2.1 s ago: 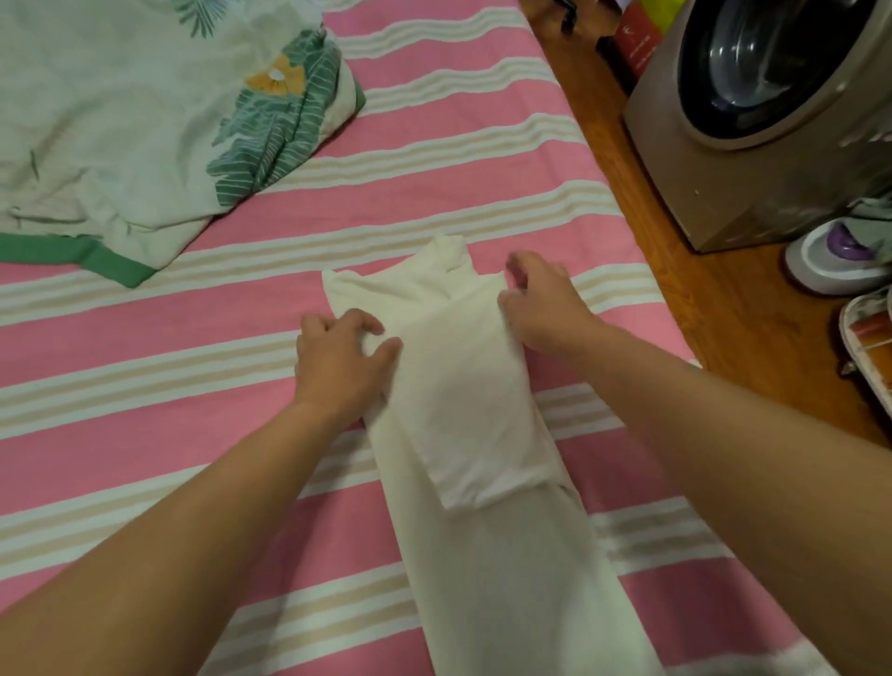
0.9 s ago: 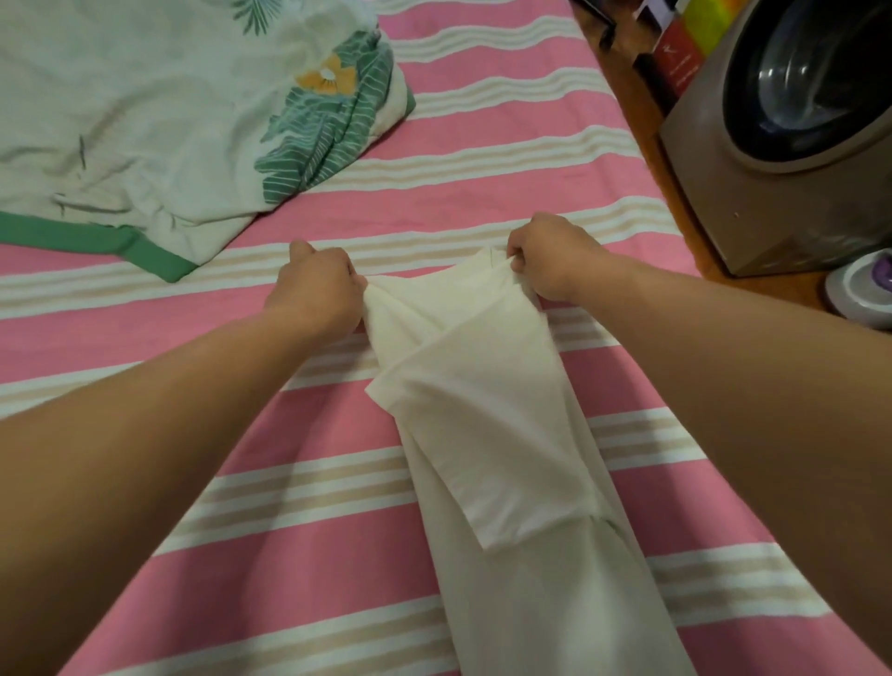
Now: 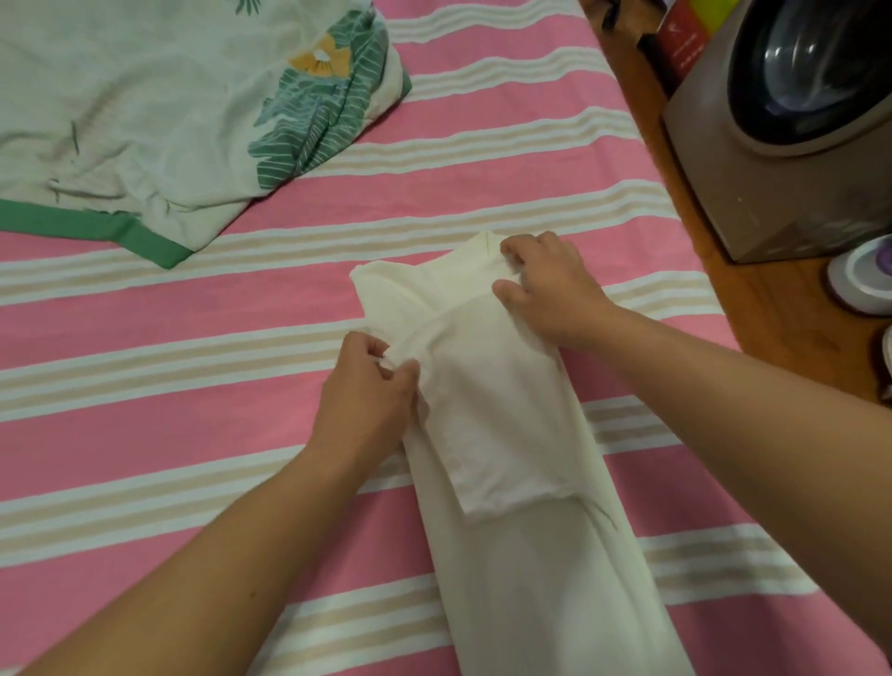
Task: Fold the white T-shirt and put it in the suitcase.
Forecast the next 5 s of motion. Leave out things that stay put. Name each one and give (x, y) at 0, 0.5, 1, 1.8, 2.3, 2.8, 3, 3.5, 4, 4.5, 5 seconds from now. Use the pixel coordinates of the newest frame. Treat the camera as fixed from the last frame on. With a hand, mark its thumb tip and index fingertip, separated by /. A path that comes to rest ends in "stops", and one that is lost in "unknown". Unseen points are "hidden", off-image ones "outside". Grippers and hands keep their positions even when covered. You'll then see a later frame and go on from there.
plain white T-shirt: (519, 488) (513, 494) (592, 667) outside outside outside outside outside outside outside outside
left hand: (408, 355)/(389, 352) (403, 295)/(364, 276) (484, 636)/(495, 596) outside/(428, 661) outside outside outside outside outside outside outside
right hand: (498, 280)/(505, 251) (492, 260)/(498, 239) (655, 544)/(625, 516) (633, 581)/(630, 504) outside outside outside outside outside outside outside

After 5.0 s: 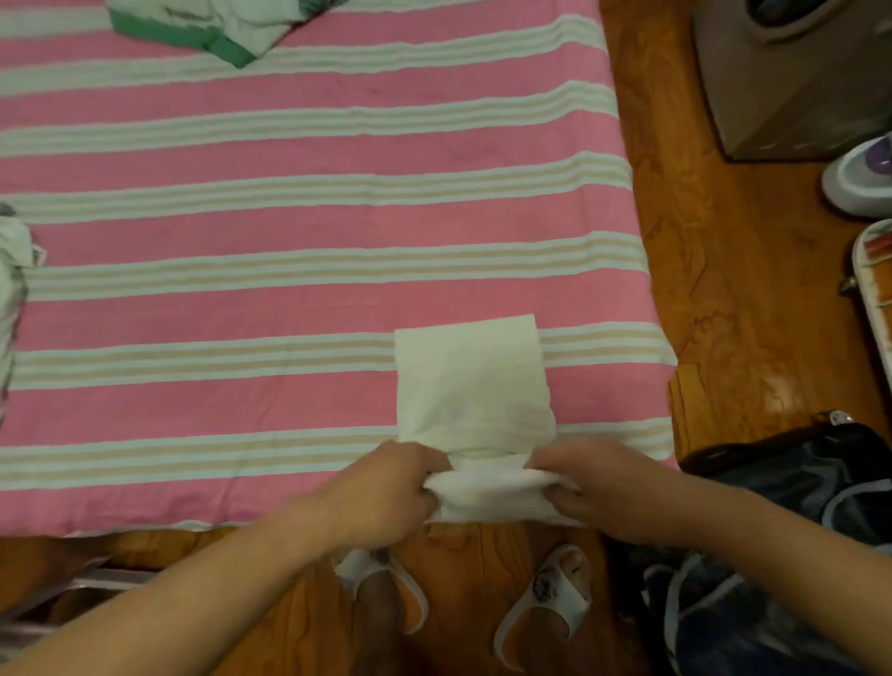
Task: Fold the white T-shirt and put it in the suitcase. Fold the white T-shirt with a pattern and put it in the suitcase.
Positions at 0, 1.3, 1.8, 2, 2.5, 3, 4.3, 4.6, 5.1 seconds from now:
plain white T-shirt: (474, 418) (485, 410) outside outside outside outside hidden hidden hidden
left hand: (429, 491)/(454, 490) (443, 410)/(447, 373) outside outside outside outside outside unknown
right hand: (538, 484)/(523, 482) (524, 403)/(532, 368) outside outside outside outside outside outside outside

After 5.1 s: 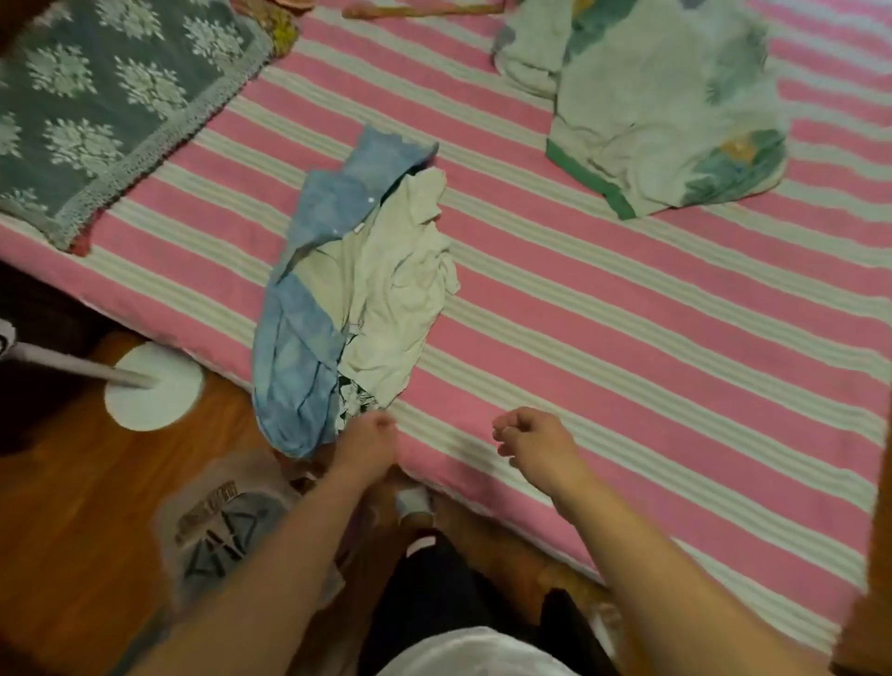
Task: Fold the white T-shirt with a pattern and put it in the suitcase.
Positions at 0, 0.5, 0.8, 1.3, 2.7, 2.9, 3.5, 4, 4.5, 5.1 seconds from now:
white T-shirt with printed faces: (387, 314) (387, 314) (393, 309) (518, 299) (820, 342) outside (827, 476) (833, 501) (800, 447) (796, 403)
left hand: (390, 430)/(398, 426) (377, 372)/(369, 383) (402, 391)/(410, 393) (617, 353)/(671, 352) outside unknown
right hand: (513, 433)/(494, 434) (512, 433)/(498, 432) (524, 437)/(509, 437) (583, 433)/(622, 340) outside outside outside outside outside outside

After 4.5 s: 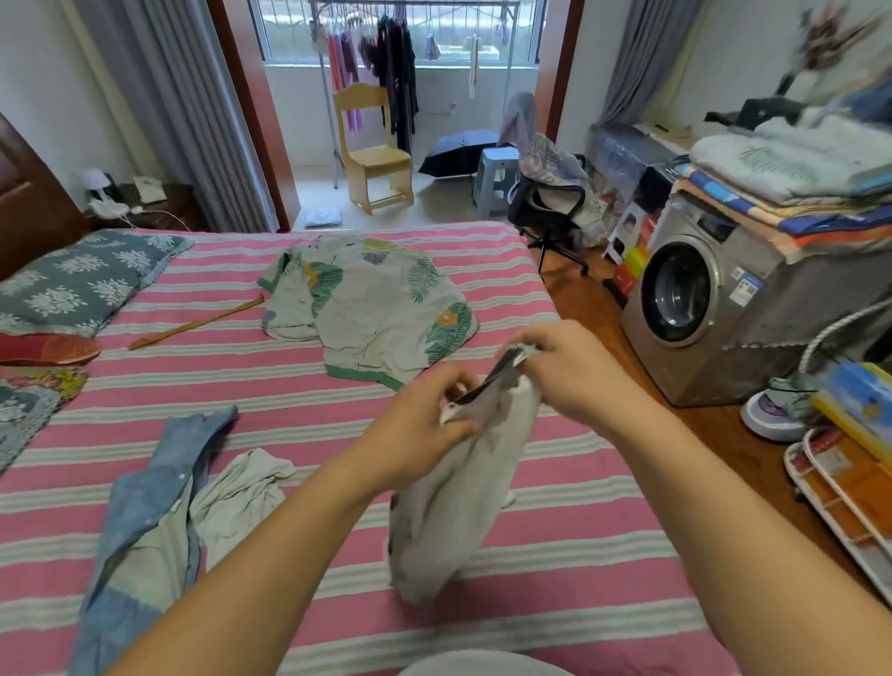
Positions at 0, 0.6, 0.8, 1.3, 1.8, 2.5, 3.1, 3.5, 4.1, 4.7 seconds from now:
white T-shirt with printed faces: (457, 488) (489, 459) (503, 507) (492, 571) (490, 595) (452, 224) (455, 468) (449, 478) (451, 498) (446, 488)
left hand: (475, 418)/(475, 400) (308, 471)/(304, 455) (300, 544)/(319, 525) outside/(313, 662) (288, 661)/(289, 668) (196, 121)/(194, 109) (328, 595)/(324, 602) (320, 610)/(312, 623) (336, 673)/(340, 672) (468, 444)/(459, 432)
right hand: (526, 361)/(496, 367) (748, 394)/(728, 363) (713, 551)/(709, 544) outside/(675, 668) (676, 660)/(665, 664) (748, 142)/(743, 148) (598, 554)/(597, 573) (600, 590)/(603, 593) (590, 614)/(601, 613) (559, 425)/(561, 427)

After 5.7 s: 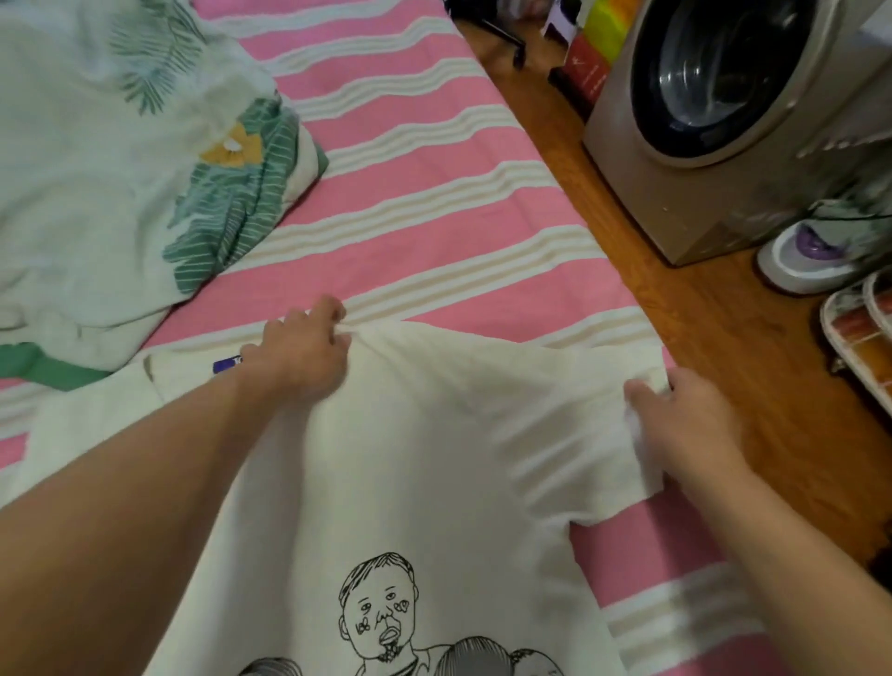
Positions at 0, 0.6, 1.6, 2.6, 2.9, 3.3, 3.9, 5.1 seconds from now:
white T-shirt with printed faces: (328, 599) (343, 589) (340, 593) (325, 673) outside outside outside outside
left hand: (342, 333)/(335, 317) (328, 314)/(317, 335) (359, 330)/(355, 314) (468, 407)/(461, 368) (278, 470)/(360, 466) (382, 582)/(368, 499) outside/(42, 597) outside
right hand: (631, 379)/(640, 390) (651, 374)/(653, 375) (656, 375)/(653, 377) (651, 389)/(669, 414) (513, 446)/(507, 441) outside outside outside

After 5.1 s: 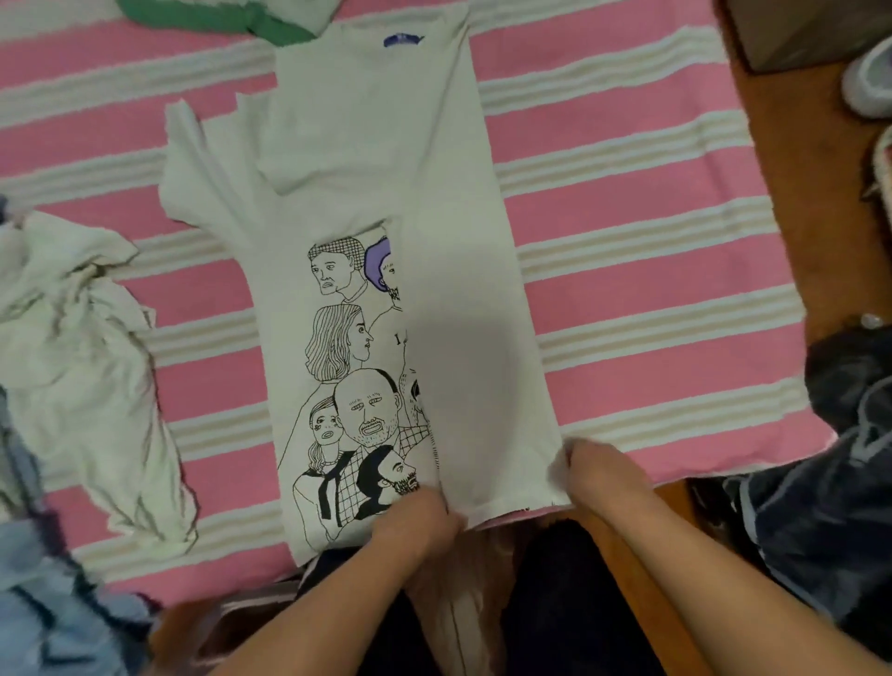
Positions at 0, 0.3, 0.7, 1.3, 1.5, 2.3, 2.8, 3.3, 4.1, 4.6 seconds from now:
white T-shirt with printed faces: (397, 279) (387, 272) (385, 253) (384, 234) (382, 234) (372, 224) (373, 191) (397, 212) (386, 231) (385, 226)
left hand: (459, 513)/(445, 524) (342, 276)/(343, 288) (306, 118)/(282, 116) (303, 141)/(289, 149) (281, 147)/(266, 157) (276, 152)/(268, 158) outside/(336, 8) (427, 74)/(424, 76) (365, 101)/(359, 97) (406, 180)/(388, 176)
right hand: (570, 462)/(562, 463) (486, 250)/(483, 223) (459, 91)/(446, 35) (446, 20)/(451, 28) (460, 25)/(456, 31) (331, 252)/(328, 249) (418, 168)/(413, 156) (470, 182)/(468, 187) (464, 194)/(458, 204) (484, 151)/(488, 170)

